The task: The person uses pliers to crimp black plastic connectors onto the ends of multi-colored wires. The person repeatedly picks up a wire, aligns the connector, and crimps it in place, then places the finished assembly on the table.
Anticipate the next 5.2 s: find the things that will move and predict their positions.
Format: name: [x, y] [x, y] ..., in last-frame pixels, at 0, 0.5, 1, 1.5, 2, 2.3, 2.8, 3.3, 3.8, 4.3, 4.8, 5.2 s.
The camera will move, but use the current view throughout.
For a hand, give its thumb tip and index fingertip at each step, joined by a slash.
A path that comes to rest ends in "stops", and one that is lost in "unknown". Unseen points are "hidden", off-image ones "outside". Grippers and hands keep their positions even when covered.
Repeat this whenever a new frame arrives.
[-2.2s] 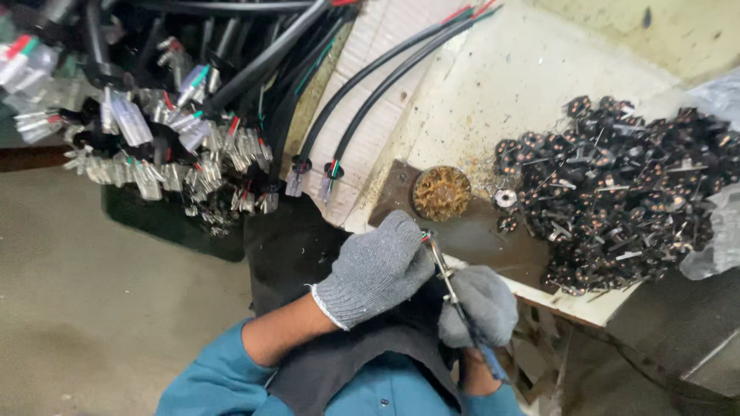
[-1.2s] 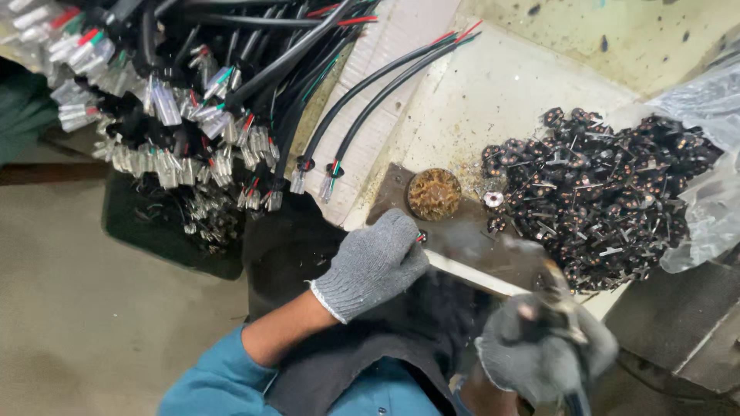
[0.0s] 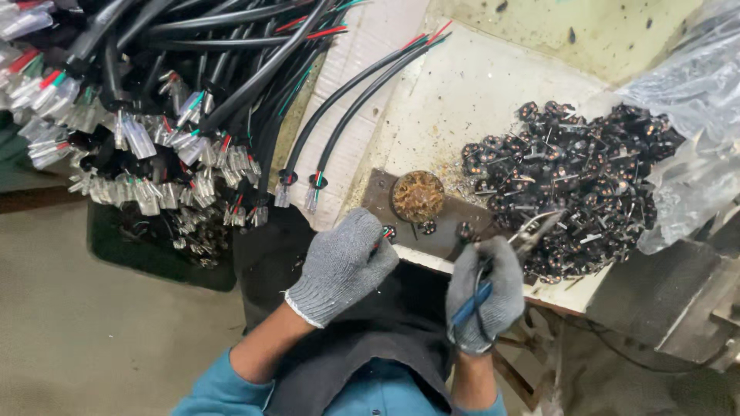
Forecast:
blue-handled soldering iron: [497, 272] [458, 262] [461, 257] [459, 265] [465, 266] [501, 278] [489, 298] [457, 285] [476, 280] [473, 278] [472, 287] [468, 282]
black cable with colored wires: [380, 237] [381, 239] [382, 240] [333, 267] hidden hidden hidden hidden hidden hidden hidden hidden
black cable with colored wires: [332, 99] [332, 99] [332, 99] [332, 99] [332, 99] [336, 73] [417, 308] [398, 278] [415, 278] [415, 280] [403, 295] [404, 284]
small round black connector: [388, 232] [389, 234] [390, 235] [360, 237] hidden hidden hidden hidden hidden hidden hidden hidden
small round black connector: [465, 231] [441, 222] [445, 229] stops
left hand: [390, 247]/[374, 242] [387, 246]/[375, 240] [385, 248]/[372, 243] [341, 268]/[340, 247] outside [321, 107]/[309, 96] [403, 293]/[415, 271] [401, 297]/[402, 277] [418, 294]/[412, 285] [411, 290]/[408, 293] [405, 305]/[405, 282] [407, 287]/[403, 279]
right hand: [475, 233]/[491, 224] [439, 243]/[456, 230] [448, 242]/[454, 228] [442, 242]/[447, 233] [449, 241]/[461, 235] [472, 263]/[478, 252] [447, 287]/[479, 261] [431, 277]/[454, 253] [432, 284]/[471, 252] [428, 288]/[462, 252] [427, 286]/[470, 259] [421, 278]/[465, 251]

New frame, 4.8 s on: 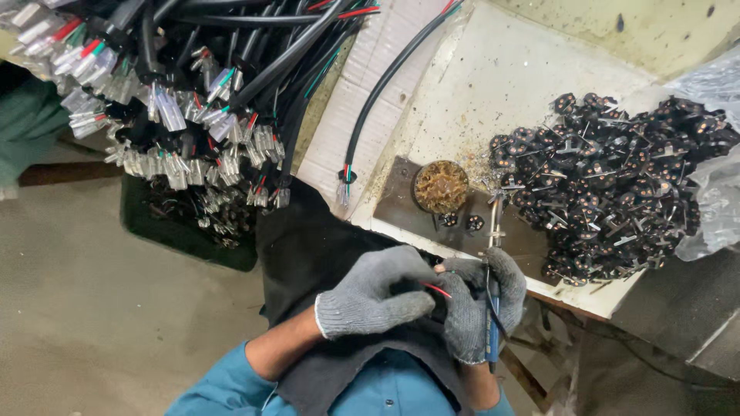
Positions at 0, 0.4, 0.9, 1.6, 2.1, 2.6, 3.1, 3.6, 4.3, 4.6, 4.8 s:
blue-handled soldering iron: [493, 283] [488, 278] [469, 254] [494, 304] [479, 309] [494, 306] [493, 301] [480, 309] [525, 290] [535, 277] [511, 286]
black cable with colored wires: [421, 285] [423, 274] [400, 216] [341, 253] stops
small round black connector: [449, 220] [449, 220] [441, 222] [433, 223] stops
left hand: [422, 296]/[424, 273] [425, 278]/[422, 270] [413, 224]/[401, 225] [435, 250]/[421, 239] [435, 251]/[423, 242] [438, 252]/[422, 242] [441, 254]/[421, 246] [441, 252]/[420, 247] [436, 246]/[421, 238] stops
right hand: [445, 279]/[492, 255] [440, 271]/[487, 247] [451, 238]/[458, 227] [479, 294]/[487, 275] [462, 298]/[467, 284] [471, 287]/[477, 273] [477, 296]/[483, 275] [462, 289]/[467, 275] [517, 280]/[528, 267] [520, 261]/[543, 254] [508, 264]/[518, 252]

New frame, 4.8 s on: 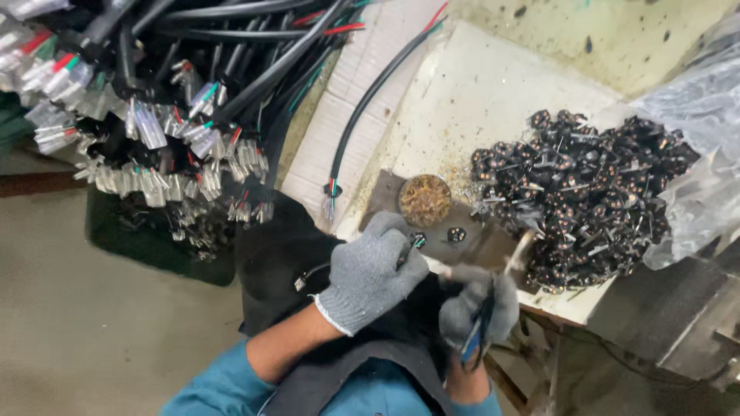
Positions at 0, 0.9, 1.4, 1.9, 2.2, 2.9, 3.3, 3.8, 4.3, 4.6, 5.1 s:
blue-handled soldering iron: [493, 295] [497, 288] [480, 306] [507, 285] [502, 296] [518, 300] [451, 296] [477, 294] [479, 296] [489, 298] [471, 300]
black cable with colored wires: [326, 266] [321, 262] [323, 263] [323, 263] [322, 261] [320, 272] [386, 256] [412, 290] [415, 285] [407, 274] [373, 266]
small round black connector: [417, 239] [417, 241] [417, 245] [418, 245] [418, 242] [419, 249] [423, 261] [423, 267] [423, 274] [414, 271] [399, 266]
left hand: [419, 254]/[404, 251] [418, 257]/[404, 253] [419, 260]/[404, 258] [417, 258]/[404, 253] [416, 258]/[404, 253] [413, 269]/[398, 252] [408, 296]/[418, 273] [420, 305]/[416, 296] [417, 304]/[417, 288] [411, 279]/[405, 268] [399, 262]/[389, 255]
right hand: [490, 273]/[498, 261] [477, 280]/[498, 261] [460, 293]/[458, 276] [495, 273]/[500, 272] [479, 291]/[511, 274] [462, 275]/[476, 256] [438, 285]/[434, 271] [429, 298]/[477, 276] [431, 292]/[473, 263] [447, 276]/[495, 265] [429, 279]/[452, 265]

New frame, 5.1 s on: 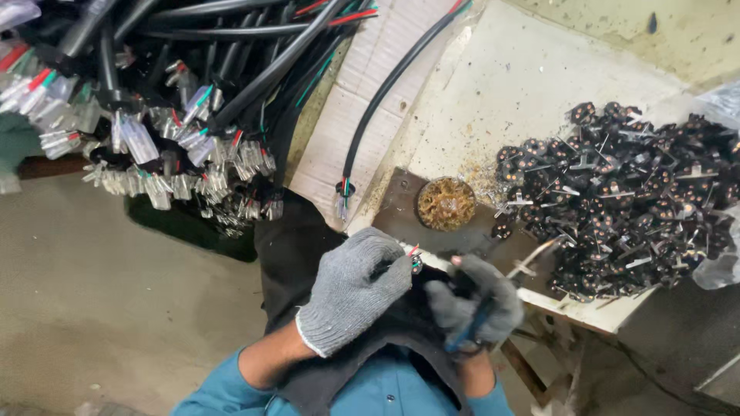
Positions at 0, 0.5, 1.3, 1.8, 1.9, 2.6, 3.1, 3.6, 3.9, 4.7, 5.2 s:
blue-handled soldering iron: [491, 300] [466, 290] [494, 317] [470, 324] [472, 323] [474, 324] [481, 324] [477, 322] [470, 326] [508, 304] [545, 308]
black cable with colored wires: [387, 263] [423, 247] [426, 251] [326, 280] [324, 279] [323, 269] [324, 271] [325, 274] [328, 275] [327, 266] [331, 260]
small round black connector: [415, 265] [431, 240] [432, 246] hidden hidden hidden hidden hidden hidden hidden hidden
left hand: [414, 260]/[405, 253] [425, 259]/[422, 242] [431, 268]/[418, 247] [435, 272]/[421, 251] [432, 272]/[419, 252] [433, 265]/[419, 248] [433, 266]/[420, 249] [433, 275]/[421, 254] [434, 272]/[421, 252] [431, 263]/[419, 242] [429, 256]/[418, 244]
right hand: [447, 275]/[473, 262] [434, 254]/[451, 251] [481, 299]/[481, 281] [461, 304]/[462, 289] [466, 302]/[464, 287] [459, 306]/[462, 287] [465, 301]/[468, 287] [464, 299]/[465, 289] [458, 298]/[459, 291] [506, 294]/[498, 272] [522, 289]/[542, 272]

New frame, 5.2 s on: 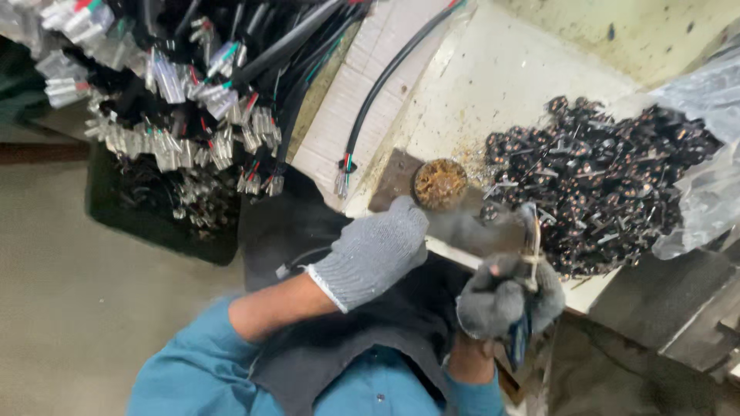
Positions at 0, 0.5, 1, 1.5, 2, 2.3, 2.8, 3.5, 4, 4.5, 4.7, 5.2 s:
blue-handled soldering iron: [526, 289] [490, 259] [480, 258] [475, 259] [460, 274] [449, 264] [511, 270] [469, 261] [477, 259] [483, 253] [500, 270] [479, 305]
black cable with colored wires: [321, 250] [328, 246] [321, 250] [320, 244] [320, 243] [316, 242] [317, 240] [315, 242] [357, 242] outside hidden hidden
black cable with colored wires: [384, 76] [384, 76] [384, 76] [384, 76] [384, 76] [384, 76] [384, 76] [384, 76] [384, 76] [384, 76] [423, 37] [429, 306]
small round black connector: [489, 215] [481, 216] [459, 225] [442, 221] stops
small round black connector: hidden hidden hidden hidden hidden hidden [481, 229] [456, 230] [470, 222] [489, 218] stops
left hand: [418, 245]/[407, 234] [433, 243]/[421, 228] [422, 241]/[410, 228] [421, 239]/[410, 230] [418, 240]/[405, 227] [411, 235]/[399, 224] [412, 236]/[396, 230] [410, 237]/[396, 229] [366, 255]/[376, 220] outside [379, 72]/[374, 32] [409, 295]/[424, 265]
right hand: [505, 272]/[523, 256] [476, 228]/[483, 221] [449, 236]/[465, 230] [460, 238]/[459, 230] [447, 238]/[458, 228] [432, 239]/[456, 229] [500, 229]/[522, 228] [465, 235]/[470, 223] [463, 243]/[471, 223] [473, 232]/[483, 221] [488, 239]/[500, 228] [445, 288]/[475, 269]

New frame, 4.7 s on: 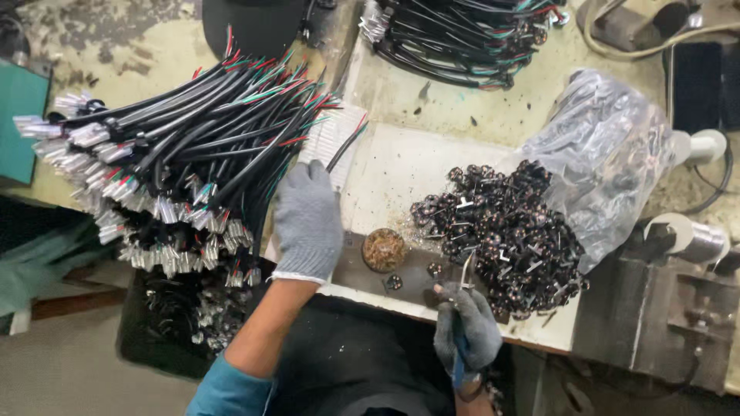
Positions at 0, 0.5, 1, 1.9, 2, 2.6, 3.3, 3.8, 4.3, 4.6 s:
blue-handled soldering iron: [461, 321] [450, 359] [447, 350] [457, 346] [454, 345] [460, 344] [422, 322] [459, 356] [438, 364] [428, 370]
black cable with colored wires: [333, 162] [391, 361] [391, 339] [393, 339] [391, 338] [389, 357] [369, 301] [371, 315] stops
small round black connector: [393, 282] [393, 282] [393, 282] [393, 282] [393, 282] [393, 282] [390, 289] [373, 281] [375, 285] [375, 289]
left hand: [328, 187]/[318, 164] [377, 356]/[384, 326] [388, 354]/[386, 332] [391, 341]/[390, 339] [391, 343]/[390, 339] [394, 347]/[390, 337] [378, 298]/[369, 298] [386, 312]/[379, 305] [392, 316]/[382, 307] [395, 319]/[379, 316]
right hand: [445, 296]/[449, 283] [418, 349]/[440, 325] [425, 349]/[447, 324] [417, 348]/[452, 315] [416, 346]/[452, 314] [416, 340]/[453, 311] [407, 311]/[415, 296] [438, 341]/[441, 332] [425, 349]/[429, 339] [410, 355]/[416, 344]

